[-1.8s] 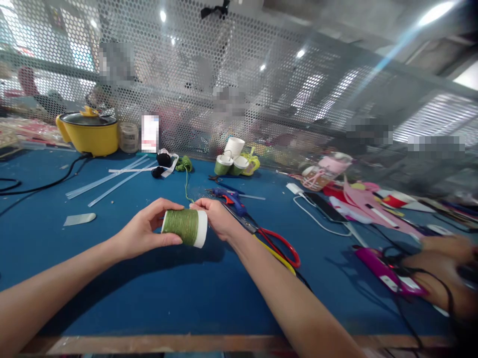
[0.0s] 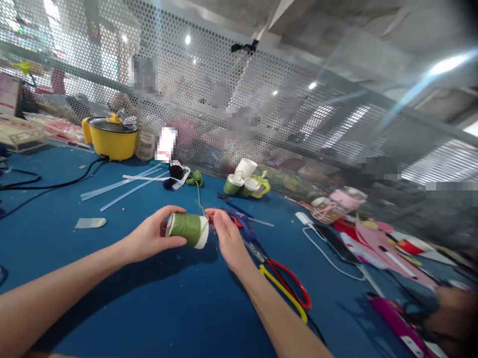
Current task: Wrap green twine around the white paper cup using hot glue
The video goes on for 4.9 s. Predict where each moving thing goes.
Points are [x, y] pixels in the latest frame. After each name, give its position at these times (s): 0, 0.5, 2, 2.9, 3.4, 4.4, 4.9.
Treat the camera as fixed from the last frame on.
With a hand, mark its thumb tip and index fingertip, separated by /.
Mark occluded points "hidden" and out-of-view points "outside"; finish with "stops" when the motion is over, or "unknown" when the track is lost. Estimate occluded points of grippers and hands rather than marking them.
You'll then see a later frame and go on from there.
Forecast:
white paper cup wrapped in green twine: [188, 230] [191, 245] [190, 236] [176, 215] [176, 215] [175, 219] [176, 219]
blue hot glue gun: [242, 222] [242, 222] [238, 217] [231, 203] [222, 222] [223, 229] [223, 232]
left hand: [186, 240]/[186, 213] [189, 254]/[192, 227] [185, 249]/[188, 221] [174, 225]/[173, 205] [176, 222]/[174, 204] [174, 226]/[173, 208] [175, 226]/[174, 208]
right hand: [216, 211]/[205, 213] [228, 209]/[205, 207] [242, 229]/[241, 230] [221, 214]/[221, 222] [215, 229]/[215, 236] [216, 235]/[219, 239] [216, 236]/[224, 244]

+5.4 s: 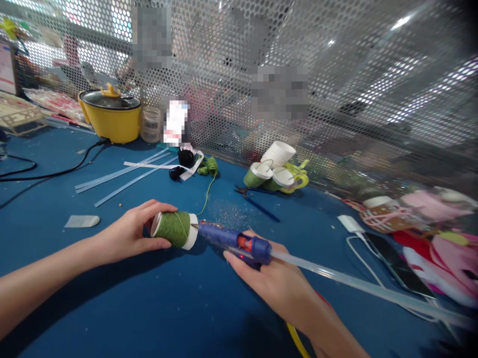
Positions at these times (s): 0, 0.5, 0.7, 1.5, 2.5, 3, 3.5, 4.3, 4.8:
left hand: [170, 240]/[178, 212] [169, 244]/[180, 216] [168, 244]/[181, 216] [169, 241]/[175, 212] [167, 239]/[179, 216] [164, 238]/[182, 224] [169, 242]/[178, 215] [170, 241]/[175, 212] [167, 243]/[183, 224]
right hand: [226, 248]/[236, 258] [227, 246]/[231, 249] [227, 246]/[232, 250] [226, 255]/[243, 268] [233, 251]/[235, 255] [232, 246]/[233, 251] [232, 253]/[236, 258] [233, 252]/[237, 261] [233, 245]/[231, 244]

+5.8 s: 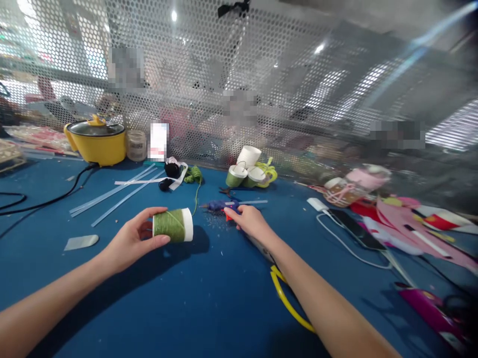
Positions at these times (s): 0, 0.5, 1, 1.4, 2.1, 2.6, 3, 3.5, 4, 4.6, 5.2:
white paper cup wrapped in green twine: [173, 226] [178, 233] [176, 244] [181, 244] [184, 257] [187, 257] [186, 255] [187, 254] [187, 254] [177, 233] [178, 237]
blue hot glue gun: [226, 208] [231, 211] [237, 216] stops
scissors with red and yellow handles: [277, 276] [277, 276] [277, 276] [277, 276] [277, 276] [277, 276] [277, 276] [277, 276] [277, 276] [277, 276] [270, 268]
green twine strand: [196, 198] [196, 198] [194, 206] [196, 210] [200, 213] [199, 217] [201, 203] [202, 201] [202, 201] [204, 208] [204, 208]
left hand: [171, 235]/[167, 212] [172, 246]/[176, 218] [171, 257]/[180, 224] [177, 253]/[175, 227] [179, 266]/[182, 238] [179, 272]/[184, 238] [178, 270]/[185, 237] [176, 268]/[185, 238] [175, 268]/[186, 240] [172, 250]/[171, 218] [174, 254]/[174, 223]
right hand: [225, 208]/[233, 220] [211, 205]/[215, 215] [181, 240]/[187, 242] [199, 212]/[199, 211] [198, 213]/[195, 210] [194, 222]/[190, 220] [194, 225]/[189, 223] [194, 226]/[189, 225] [194, 227]/[189, 225] [237, 241]/[243, 248] [278, 291]/[261, 280]

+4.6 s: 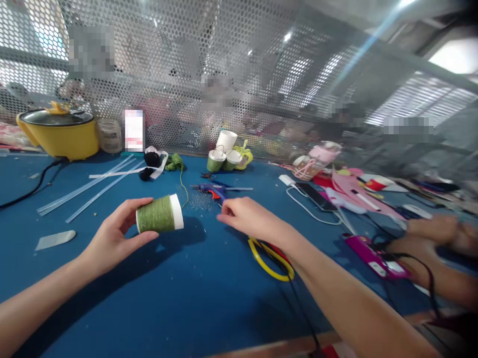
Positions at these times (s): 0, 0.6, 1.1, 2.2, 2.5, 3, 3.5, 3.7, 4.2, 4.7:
white paper cup wrapped in green twine: [160, 215] [162, 219] [162, 218] [167, 240] [170, 249] [171, 247] [163, 230] [160, 223] stops
blue hot glue gun: [216, 191] [216, 191] [216, 191] [216, 191] [216, 191] [216, 191] [215, 191] [214, 186] [212, 194] [209, 206]
scissors with red and yellow handles: [261, 249] [247, 234] [234, 247] [228, 254] stops
green twine strand: [184, 190] [184, 190] [184, 190] [177, 198] [178, 197] [168, 190] stops
left hand: [156, 231]/[153, 202] [159, 234]/[157, 207] [159, 233]/[157, 206] [166, 251]/[169, 217] [166, 261]/[175, 221] [168, 260]/[172, 228] [163, 242]/[165, 215] [161, 235]/[161, 208] [159, 232]/[162, 212] [159, 231]/[162, 211]
right hand: [219, 217]/[225, 222] [256, 253]/[242, 247] [237, 272]/[230, 270] [183, 207]/[170, 218] [180, 184]/[164, 210] [188, 173]/[193, 184] [219, 200]/[219, 198] [221, 196]/[219, 188] [210, 213]/[207, 210] [204, 221]/[211, 225]

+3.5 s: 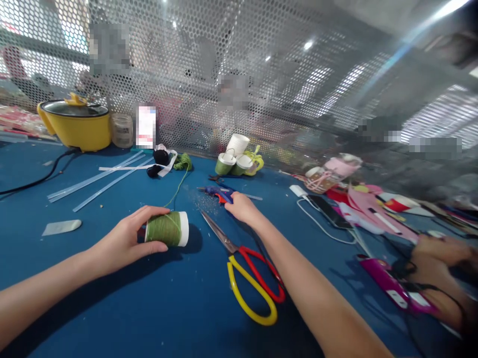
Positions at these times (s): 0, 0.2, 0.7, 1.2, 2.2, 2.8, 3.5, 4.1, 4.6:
blue hot glue gun: [223, 195] [222, 190] [223, 198] [218, 210] [219, 214] [218, 214] [220, 222] [220, 222] [220, 216]
left hand: [167, 243]/[171, 214] [165, 234]/[167, 207] [163, 232]/[168, 211] [163, 230]/[168, 210] [164, 229]/[167, 209] [164, 229]/[167, 209] [164, 225]/[165, 209] [163, 228]/[166, 209] [164, 236]/[170, 213]
right hand: [226, 205]/[225, 203] [228, 200]/[227, 192] [218, 218]/[214, 214] [211, 225]/[217, 231] [213, 227]/[213, 231] [213, 226]/[213, 230] [214, 233]/[217, 243] [215, 233]/[218, 244] [216, 226]/[210, 227]

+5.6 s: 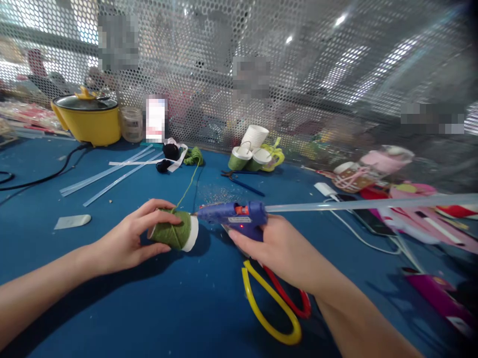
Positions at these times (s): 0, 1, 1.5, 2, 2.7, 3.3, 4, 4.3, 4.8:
blue hot glue gun: [238, 216] [237, 217] [239, 222] [235, 228] [236, 225] [237, 218] [235, 214] [239, 204] [236, 194]
left hand: [168, 241]/[180, 223] [167, 240]/[180, 223] [169, 236]/[178, 213] [169, 229]/[173, 207] [171, 229]/[173, 207] [171, 237]/[179, 214] [169, 242]/[182, 224] [171, 240]/[181, 219] [170, 235]/[178, 212]
right hand: [232, 229]/[230, 234] [234, 231]/[227, 233] [232, 233]/[227, 236] [232, 239]/[227, 245] [231, 237]/[227, 242] [231, 230]/[229, 236] [229, 228]/[230, 235] [226, 222]/[243, 238] [231, 200]/[237, 214]

